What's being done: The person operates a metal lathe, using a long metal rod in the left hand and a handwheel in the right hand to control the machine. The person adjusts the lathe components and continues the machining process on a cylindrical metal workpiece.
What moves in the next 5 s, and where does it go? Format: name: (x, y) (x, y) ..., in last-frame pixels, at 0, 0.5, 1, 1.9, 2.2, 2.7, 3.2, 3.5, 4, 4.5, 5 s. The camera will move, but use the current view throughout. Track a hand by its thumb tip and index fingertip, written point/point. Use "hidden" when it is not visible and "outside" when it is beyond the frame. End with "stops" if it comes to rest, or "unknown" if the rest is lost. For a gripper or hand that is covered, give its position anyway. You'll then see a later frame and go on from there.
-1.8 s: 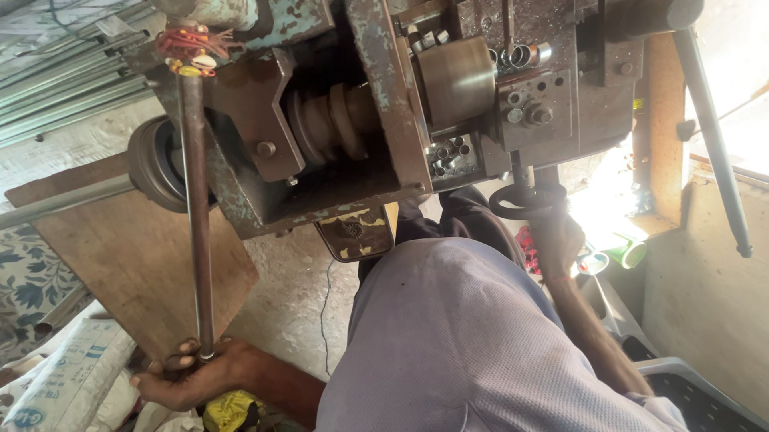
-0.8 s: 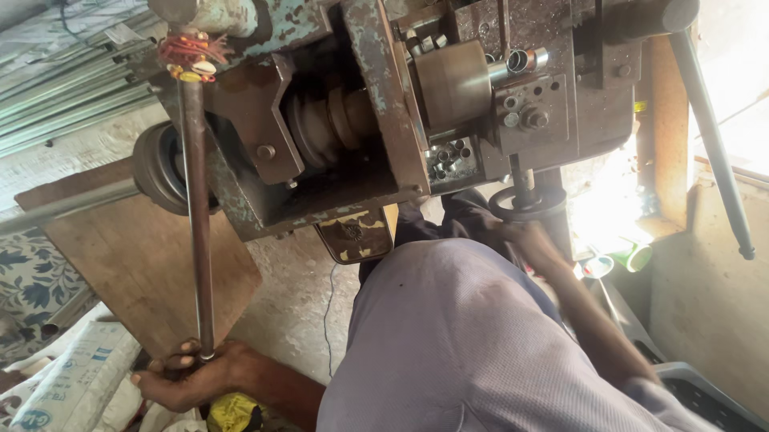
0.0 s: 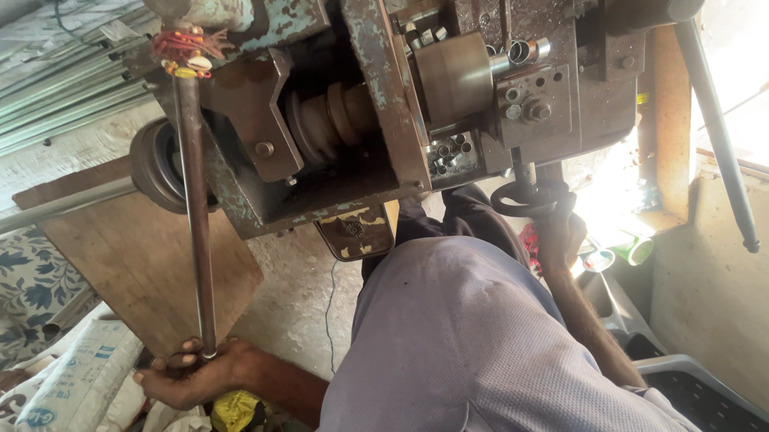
right hand: (567, 200)/(542, 212) (494, 209)/(493, 215) (503, 202)/(504, 197) (563, 195)/(532, 207) (574, 194)/(539, 214) (487, 206)/(494, 210) (518, 204)/(508, 197) (491, 217)/(492, 213) (545, 204)/(525, 217) (569, 193)/(540, 211) (509, 197)/(508, 193)

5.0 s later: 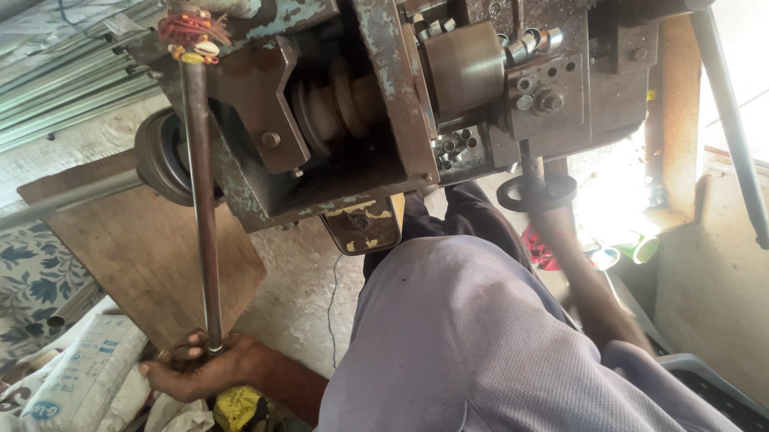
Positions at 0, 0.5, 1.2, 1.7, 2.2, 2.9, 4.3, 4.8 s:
right hand: (516, 193)/(514, 188) (535, 198)/(532, 195) (541, 198)/(523, 213) (574, 191)/(549, 203) (539, 211)/(537, 197) (529, 215)/(532, 196) (502, 196)/(505, 198) (526, 194)/(529, 191)

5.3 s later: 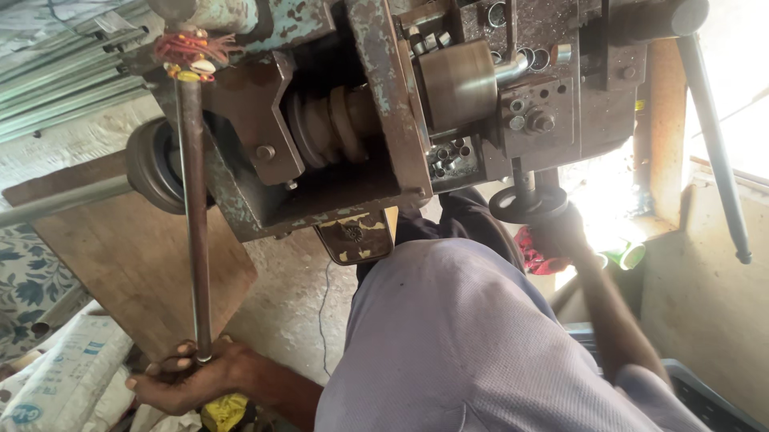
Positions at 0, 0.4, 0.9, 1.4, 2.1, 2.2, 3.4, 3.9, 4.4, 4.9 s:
right hand: (523, 207)/(517, 204) (552, 212)/(534, 219) (532, 211)/(523, 218) (495, 232)/(494, 221) (518, 207)/(517, 201) (507, 210)/(508, 202) (528, 223)/(527, 218) (521, 219)/(520, 209) (500, 217)/(504, 220) (574, 204)/(539, 218)

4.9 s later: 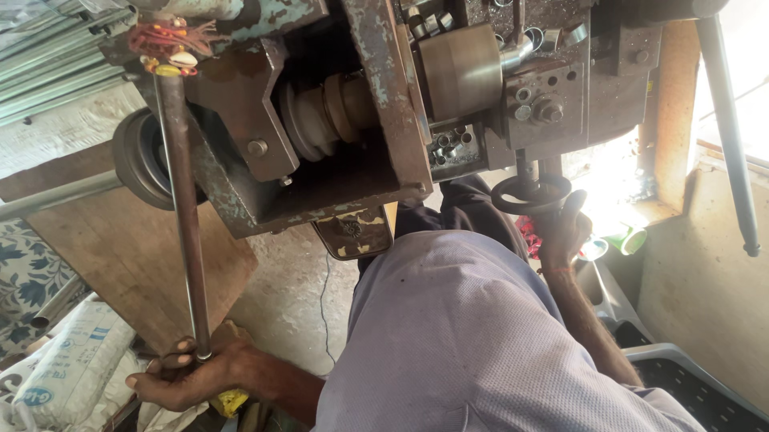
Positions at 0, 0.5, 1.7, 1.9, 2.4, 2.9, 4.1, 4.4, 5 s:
right hand: (579, 193)/(542, 207) (516, 194)/(516, 198) (520, 210)/(511, 221) (556, 198)/(533, 212) (564, 193)/(537, 206) (535, 224)/(533, 225) (554, 200)/(536, 207) (564, 191)/(547, 195) (539, 227)/(530, 221)

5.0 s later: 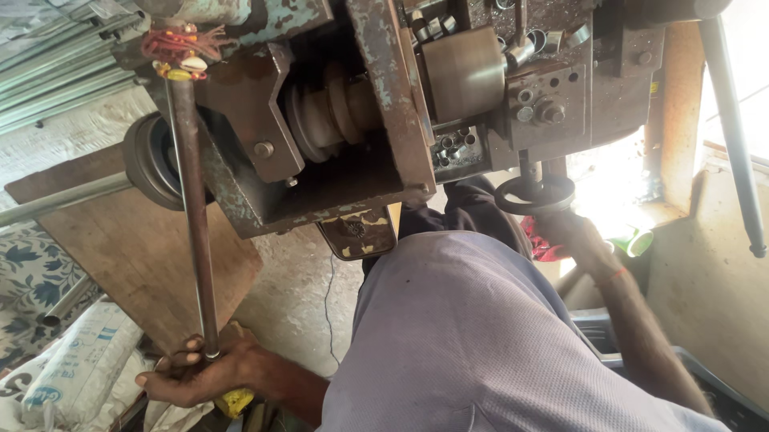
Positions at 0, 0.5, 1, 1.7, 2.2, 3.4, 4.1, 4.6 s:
right hand: (542, 227)/(534, 222) (496, 206)/(512, 200) (521, 211)/(513, 229) (559, 196)/(541, 201) (516, 215)/(518, 207) (564, 200)/(538, 210) (496, 202)/(500, 195) (525, 210)/(519, 194)

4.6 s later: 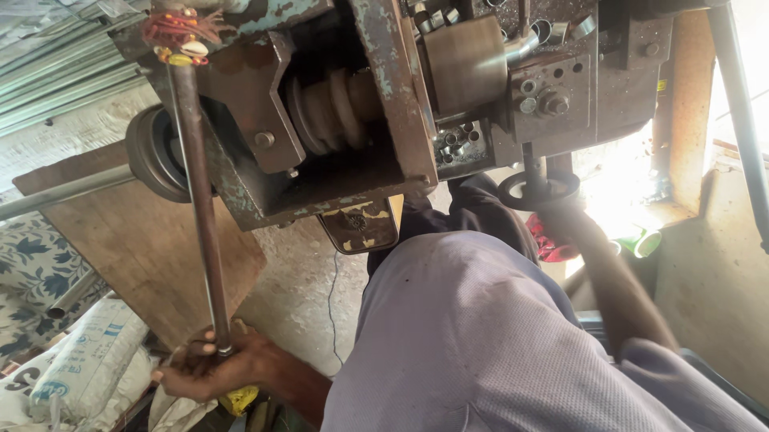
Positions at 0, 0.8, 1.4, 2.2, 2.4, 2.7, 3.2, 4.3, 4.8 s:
right hand: (531, 207)/(525, 191) (540, 202)/(527, 211) (551, 191)/(537, 207) (530, 198)/(534, 196) (514, 216)/(519, 199) (511, 202)/(512, 191) (587, 188)/(552, 205) (542, 207)/(533, 174) (508, 209)/(502, 197)

